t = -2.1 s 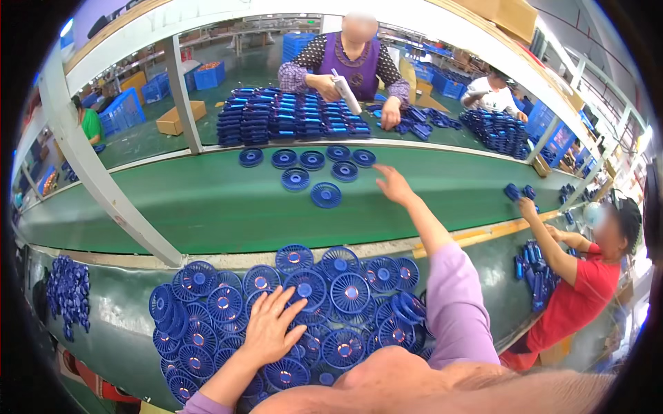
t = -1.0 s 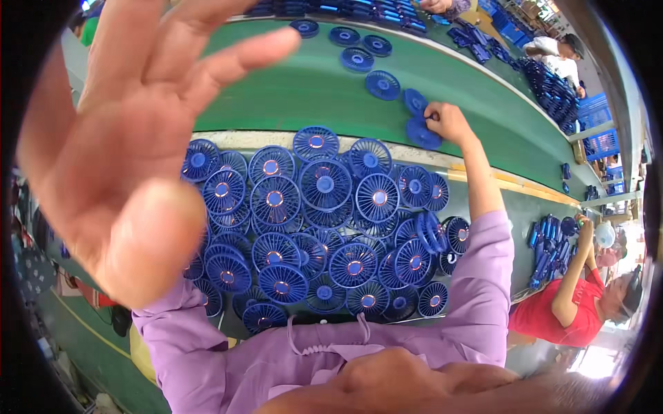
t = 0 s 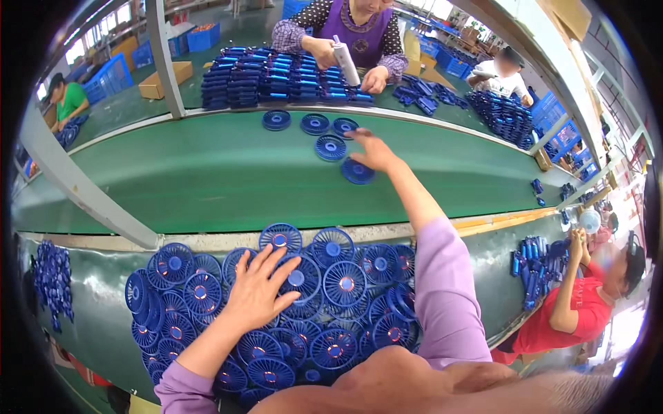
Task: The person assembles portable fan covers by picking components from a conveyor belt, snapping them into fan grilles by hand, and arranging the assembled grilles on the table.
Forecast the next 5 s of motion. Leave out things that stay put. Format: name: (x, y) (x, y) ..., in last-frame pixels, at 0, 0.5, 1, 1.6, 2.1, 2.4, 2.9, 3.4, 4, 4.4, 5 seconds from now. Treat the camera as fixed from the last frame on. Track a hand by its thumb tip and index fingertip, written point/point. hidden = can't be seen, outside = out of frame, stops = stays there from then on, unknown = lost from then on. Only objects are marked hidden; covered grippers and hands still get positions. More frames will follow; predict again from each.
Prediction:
stack of blue fan grilles: (315, 124) (315, 124) (315, 124) (406, 165) (339, 117) (323, 121) (410, 185) (444, 201) (402, 213) (462, 252) (538, 378)
blue round fan grille: (330, 147) (342, 167) (367, 216) (367, 216) (367, 216) (367, 216) (367, 216) (367, 216) (383, 213) hidden hidden
left hand: (294, 296)/(295, 260) (290, 296)/(294, 260) (276, 285)/(279, 253) (287, 292)/(289, 258) (295, 298)/(295, 261) (299, 296)/(300, 259) (295, 294)/(293, 260) (296, 292)/(293, 258) (287, 288)/(289, 255) (283, 284)/(284, 252) (282, 273)/(287, 244)
right hand: (352, 156)/(346, 134) (345, 155)/(345, 148) (386, 177)/(381, 172) (394, 174)/(397, 164) (325, 125)/(342, 108) (315, 129)/(324, 117) (405, 200)/(416, 174) (433, 210)/(449, 187) (370, 222)/(381, 185) (385, 234)/(397, 197) (436, 321)/(471, 294)

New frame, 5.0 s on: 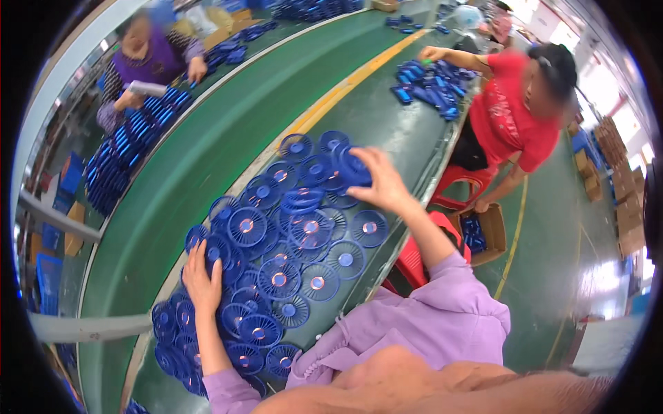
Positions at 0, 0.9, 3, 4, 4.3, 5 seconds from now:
stack of blue fan grilles: (352, 166) (318, 206) (351, 131) (359, 134) stops
right hand: (352, 193)/(355, 150) (313, 227)/(308, 200) (345, 134)/(346, 130) (354, 134)/(351, 131) (354, 134)/(351, 132) unknown

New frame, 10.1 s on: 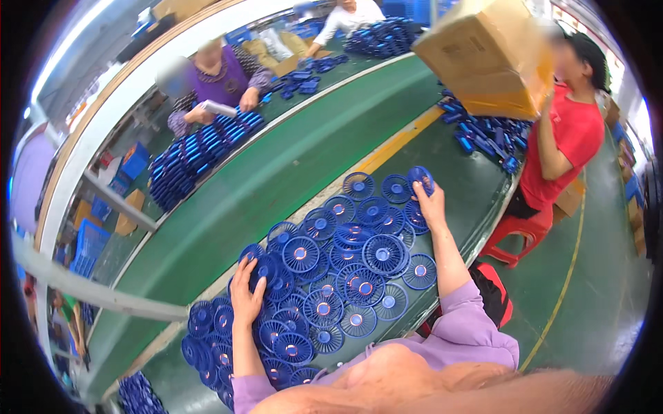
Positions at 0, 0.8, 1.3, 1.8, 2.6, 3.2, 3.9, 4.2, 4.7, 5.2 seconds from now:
stack of blue fan grilles: (421, 181) (425, 170) (428, 168) (424, 162) (423, 161) (418, 171) stops
left hand: (263, 279)/(254, 261) (415, 398)/(445, 375) outside/(466, 403) outside outside (397, 350)/(405, 340) (401, 344)/(409, 331) stops
right hand: (415, 181)/(416, 177) (420, 171)/(421, 168) (416, 169)/(416, 168) (397, 166)/(398, 165) (419, 163)/(419, 161) (405, 176)/(407, 178) (410, 177)/(410, 177) stops

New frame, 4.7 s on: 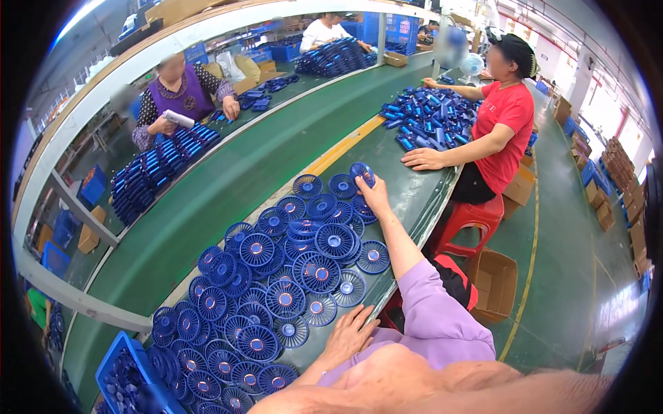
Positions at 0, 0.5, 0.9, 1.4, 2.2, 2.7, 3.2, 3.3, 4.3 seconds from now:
stack of blue fan grilles: (362, 174) (363, 175) (364, 175) (365, 175) (364, 172) (371, 165) stops
left hand: (370, 338)/(377, 321) (371, 338)/(378, 322) (372, 338)/(379, 321) (372, 338)/(379, 321) (374, 336)/(380, 317) (383, 321)/(379, 300) (382, 323)/(377, 298) (382, 323)/(377, 298) (384, 316)/(379, 296)
right hand: (357, 178)/(358, 177) (357, 179)/(359, 178) (358, 179)/(360, 177) (358, 178)/(359, 178) (357, 175)/(363, 173) (367, 169)/(368, 170) stops

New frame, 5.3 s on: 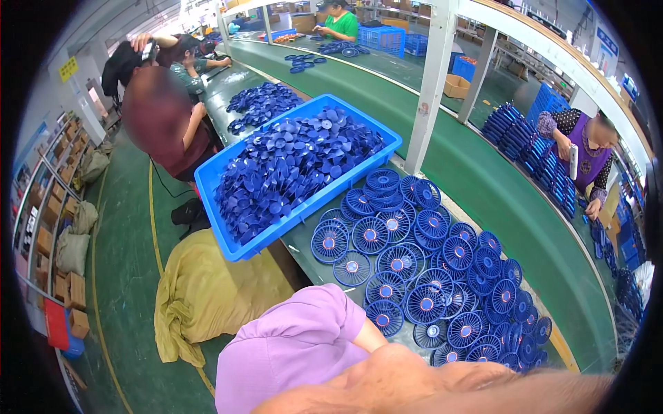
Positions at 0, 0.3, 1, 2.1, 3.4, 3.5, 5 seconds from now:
left hand: (409, 409)/(420, 411) (408, 408)/(424, 410) (427, 401)/(445, 398) (410, 405)/(433, 403) (400, 399)/(416, 404) (400, 400)/(416, 404) (400, 399)/(421, 404)
right hand: (589, 389)/(582, 384) (591, 387)/(585, 382) (538, 386)/(543, 381) (540, 378)/(539, 378) stops

